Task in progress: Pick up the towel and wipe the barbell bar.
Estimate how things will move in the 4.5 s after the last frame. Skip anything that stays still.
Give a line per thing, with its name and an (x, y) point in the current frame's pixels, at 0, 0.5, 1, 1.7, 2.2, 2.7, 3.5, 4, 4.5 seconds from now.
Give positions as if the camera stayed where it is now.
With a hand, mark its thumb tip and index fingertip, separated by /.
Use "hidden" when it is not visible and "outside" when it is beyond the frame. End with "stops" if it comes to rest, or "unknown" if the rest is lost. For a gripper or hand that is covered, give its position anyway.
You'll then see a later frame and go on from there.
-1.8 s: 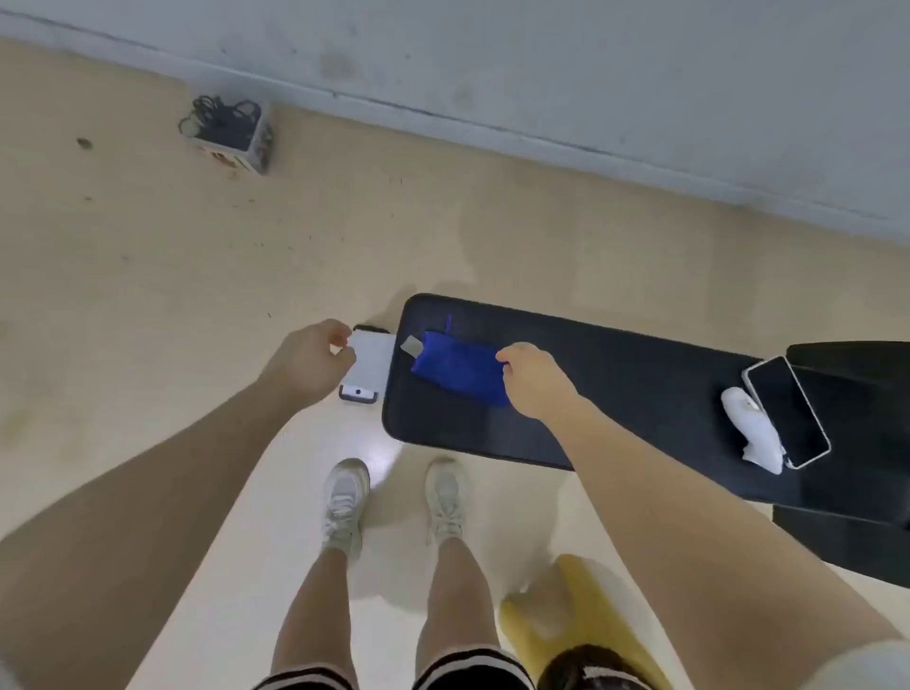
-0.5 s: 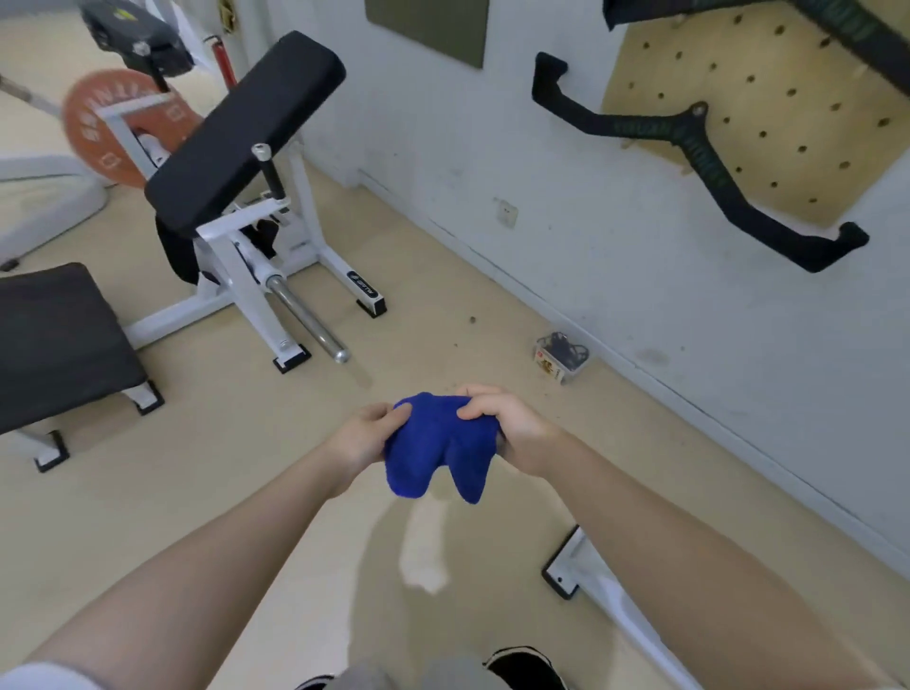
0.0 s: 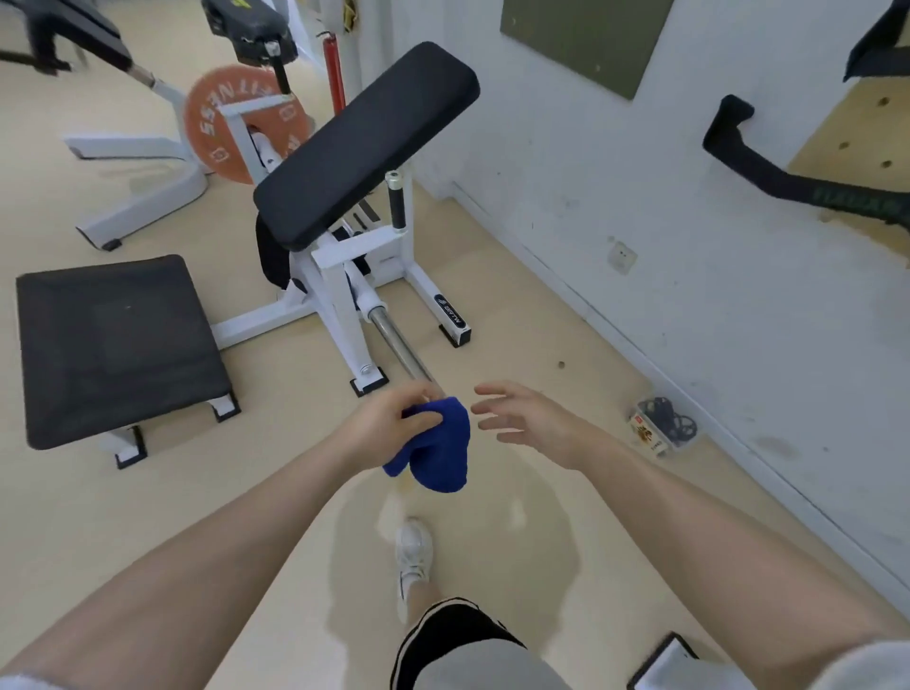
blue towel: (435, 442) (370, 311) (382, 272) (412, 376) (421, 383) (432, 395) (432, 406) (421, 386) (419, 383)
left hand: (434, 413)/(445, 415) (373, 299)/(380, 299) (370, 269)/(364, 259) (414, 347)/(424, 345) (397, 384)/(418, 366) (404, 380)/(417, 366) (399, 365)/(412, 351) (396, 359)/(405, 342) (399, 355)/(406, 340)
right hand: (483, 407)/(471, 393) (407, 317)/(372, 289) (380, 290)/(383, 285) (439, 377)/(431, 375) (419, 361)/(444, 357) (417, 375)/(437, 384) (428, 385)/(447, 390) (409, 367)/(426, 367) (400, 360)/(418, 343)

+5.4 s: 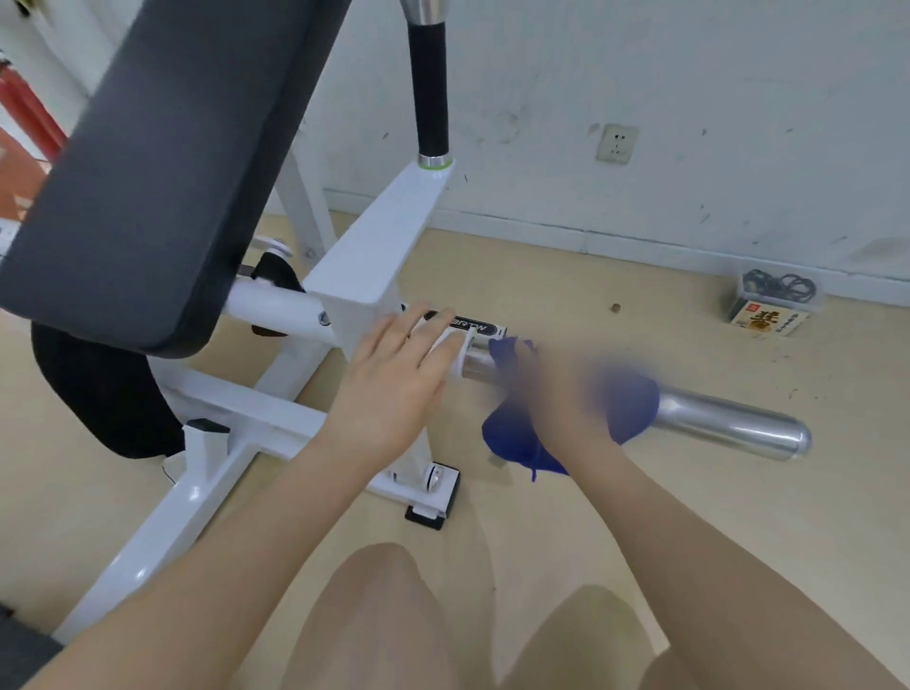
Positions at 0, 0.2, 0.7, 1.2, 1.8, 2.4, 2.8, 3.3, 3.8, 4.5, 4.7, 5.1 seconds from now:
blue towel: (566, 405) (591, 409) (545, 402) (524, 396) (569, 402) (552, 392) (550, 403) (633, 414) (589, 391) (550, 468) (554, 459) (503, 403)
left hand: (430, 369)/(450, 330) (353, 346)/(370, 287) (367, 323)/(363, 270) (369, 335)/(365, 277) (467, 383)/(470, 327) (454, 408)/(466, 357) (448, 401)/(462, 347) (518, 420)/(530, 366) (549, 400)/(552, 345) (538, 474)/(544, 439) (539, 490)/(566, 461) (452, 403)/(481, 350)
right hand: (525, 387)/(530, 338) (546, 399)/(556, 356) (511, 381)/(529, 347) (480, 371)/(492, 326) (513, 379)/(518, 333) (511, 401)/(517, 348) (503, 388)/(508, 346) (578, 411)/(594, 359) (615, 442)/(602, 413) (554, 462)/(561, 450) (564, 442)/(553, 436) (508, 403)/(498, 382)

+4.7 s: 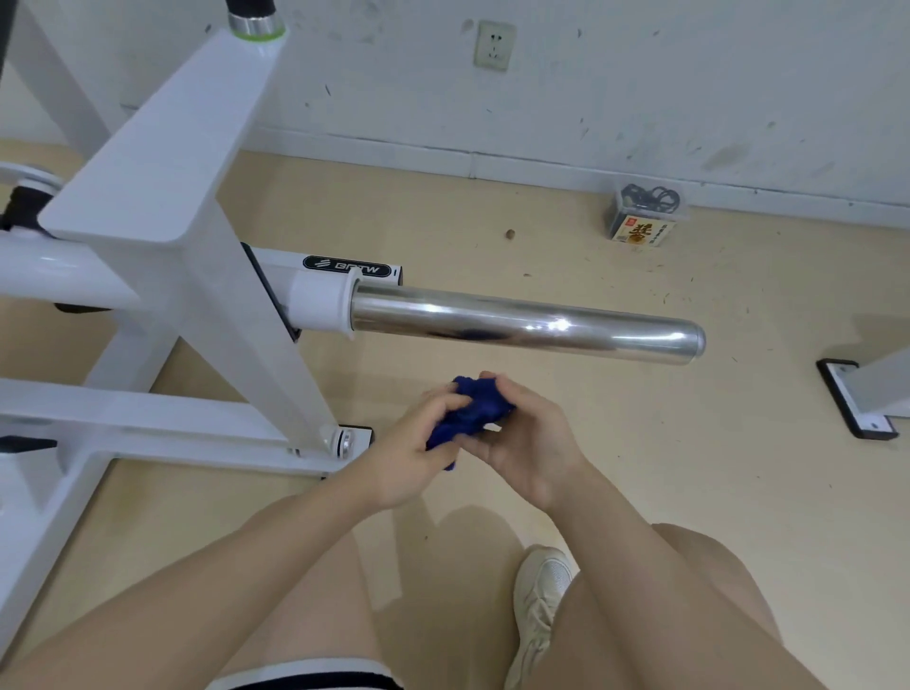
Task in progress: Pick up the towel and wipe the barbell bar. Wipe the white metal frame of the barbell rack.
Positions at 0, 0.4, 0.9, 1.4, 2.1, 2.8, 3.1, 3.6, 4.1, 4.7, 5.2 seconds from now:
blue towel: (471, 408) (406, 353) (602, 379) (524, 288) (424, 307) (317, 288) (327, 274) (326, 276) (349, 232) (111, 82) (120, 122)
left hand: (459, 444)/(484, 407) (342, 365)/(369, 294) (450, 398)/(502, 325) (411, 359)/(417, 292) (349, 346)/(360, 274) (202, 291)/(151, 191) (200, 283)/(149, 188) (217, 228)/(162, 208) (176, 152)/(144, 93) (148, 202)/(135, 155) (131, 207)/(121, 142)
right hand: (479, 388)/(466, 383) (411, 352)/(396, 330) (622, 389)/(620, 359) (483, 304)/(509, 269) (422, 351)/(415, 320) (293, 282)/(292, 241) (314, 345)/(310, 311) (334, 349)/(319, 301) (302, 183)/(330, 231) (55, 91)/(68, 99) (94, 162)/(99, 108)

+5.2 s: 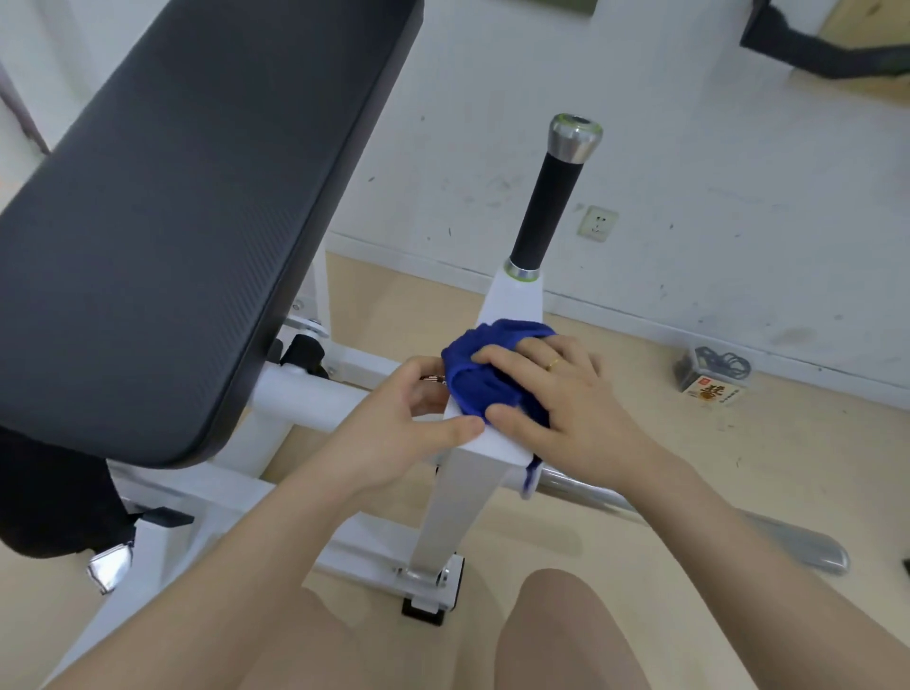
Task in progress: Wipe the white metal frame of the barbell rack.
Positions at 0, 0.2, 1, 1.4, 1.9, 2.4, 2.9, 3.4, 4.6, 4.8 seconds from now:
blue towel: (498, 373) (508, 308) (527, 378) (521, 319) (522, 353) (506, 341) (504, 368) (498, 343) (499, 348) (499, 326)
left hand: (479, 422)/(467, 367) (485, 418)/(458, 345) (482, 389)/(473, 360) (467, 411)/(485, 374) (411, 385)/(449, 376) (431, 379)/(443, 395) (456, 347)/(442, 315) (479, 375)/(453, 312) (483, 350)/(445, 321) (488, 345)/(454, 318)
right hand: (491, 406)/(469, 351) (501, 332)/(486, 313) (523, 387)/(509, 385) (505, 321)/(500, 317) (512, 355)/(503, 352) (490, 334)/(485, 326) (508, 330)/(479, 291) (503, 325)/(515, 327) (504, 342)/(511, 351) (505, 314)/(518, 319)

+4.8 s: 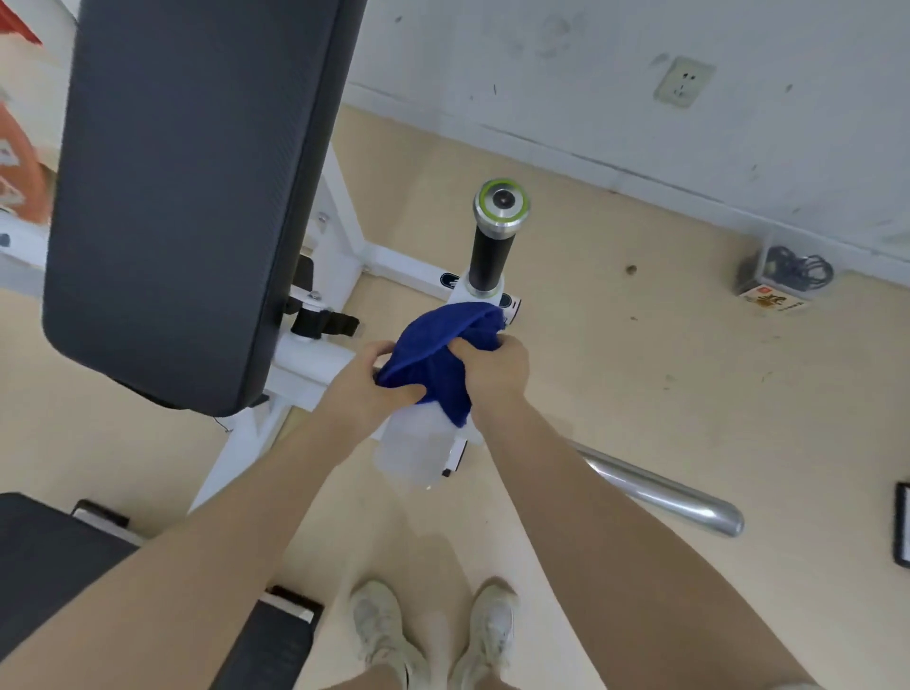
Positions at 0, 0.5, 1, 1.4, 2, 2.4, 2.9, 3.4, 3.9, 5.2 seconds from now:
blue towel: (442, 356) (432, 367) (429, 389) (424, 403) (408, 438) (425, 428) (430, 395) (412, 425) (408, 419) (422, 416)
left hand: (421, 387)/(404, 345) (424, 303)/(434, 283) (439, 315)/(460, 279) (444, 310)/(459, 279) (432, 342)/(447, 303) (386, 334)/(401, 336) (363, 309)/(379, 318) (359, 317)/(376, 327) (385, 363)/(409, 361) (390, 419)/(412, 412)
right hand: (452, 341)/(466, 342) (440, 345)/(479, 325) (435, 358)/(485, 324) (436, 376)/(492, 327) (411, 427)/(457, 385) (399, 463)/(416, 419) (400, 413)/(413, 374) (380, 469)/(418, 437) (428, 441)/(416, 395) (464, 501)/(429, 434)

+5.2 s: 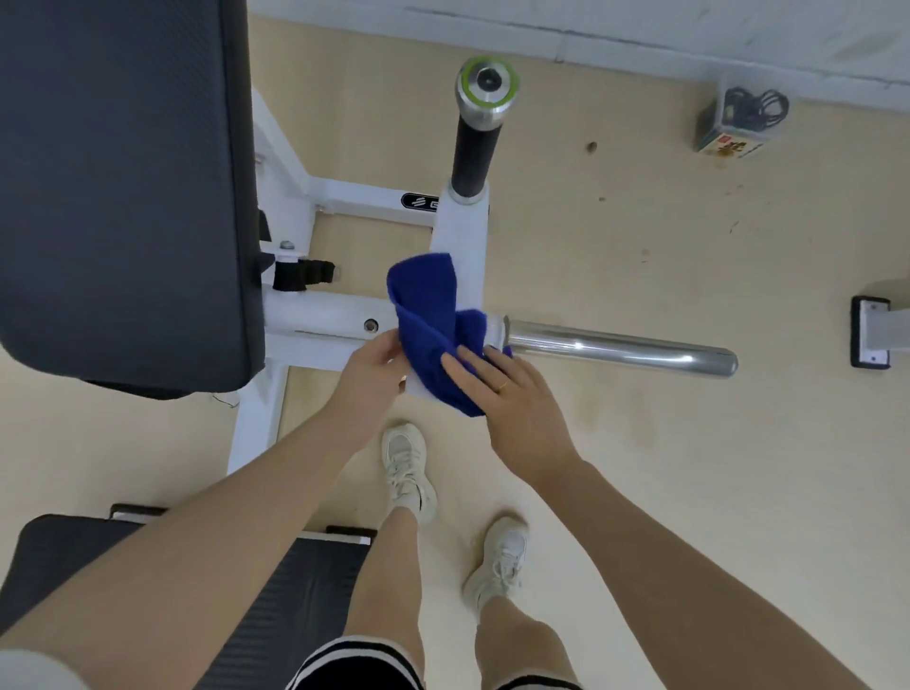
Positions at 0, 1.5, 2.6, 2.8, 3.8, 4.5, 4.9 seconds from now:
blue towel: (441, 334) (463, 380) (465, 401) (460, 392) (451, 388) (463, 394) (462, 388)
left hand: (410, 346)/(429, 333) (434, 380)/(429, 360) (431, 382)/(437, 365) (430, 381)/(436, 362) (415, 377)/(418, 372) (427, 384)/(441, 385) (429, 393)/(438, 373)
right hand: (499, 401)/(453, 349) (450, 413)/(455, 366) (460, 402)/(452, 363) (457, 394)/(458, 359) (452, 386)/(451, 358) (461, 389)/(460, 358) (454, 396)/(453, 356)

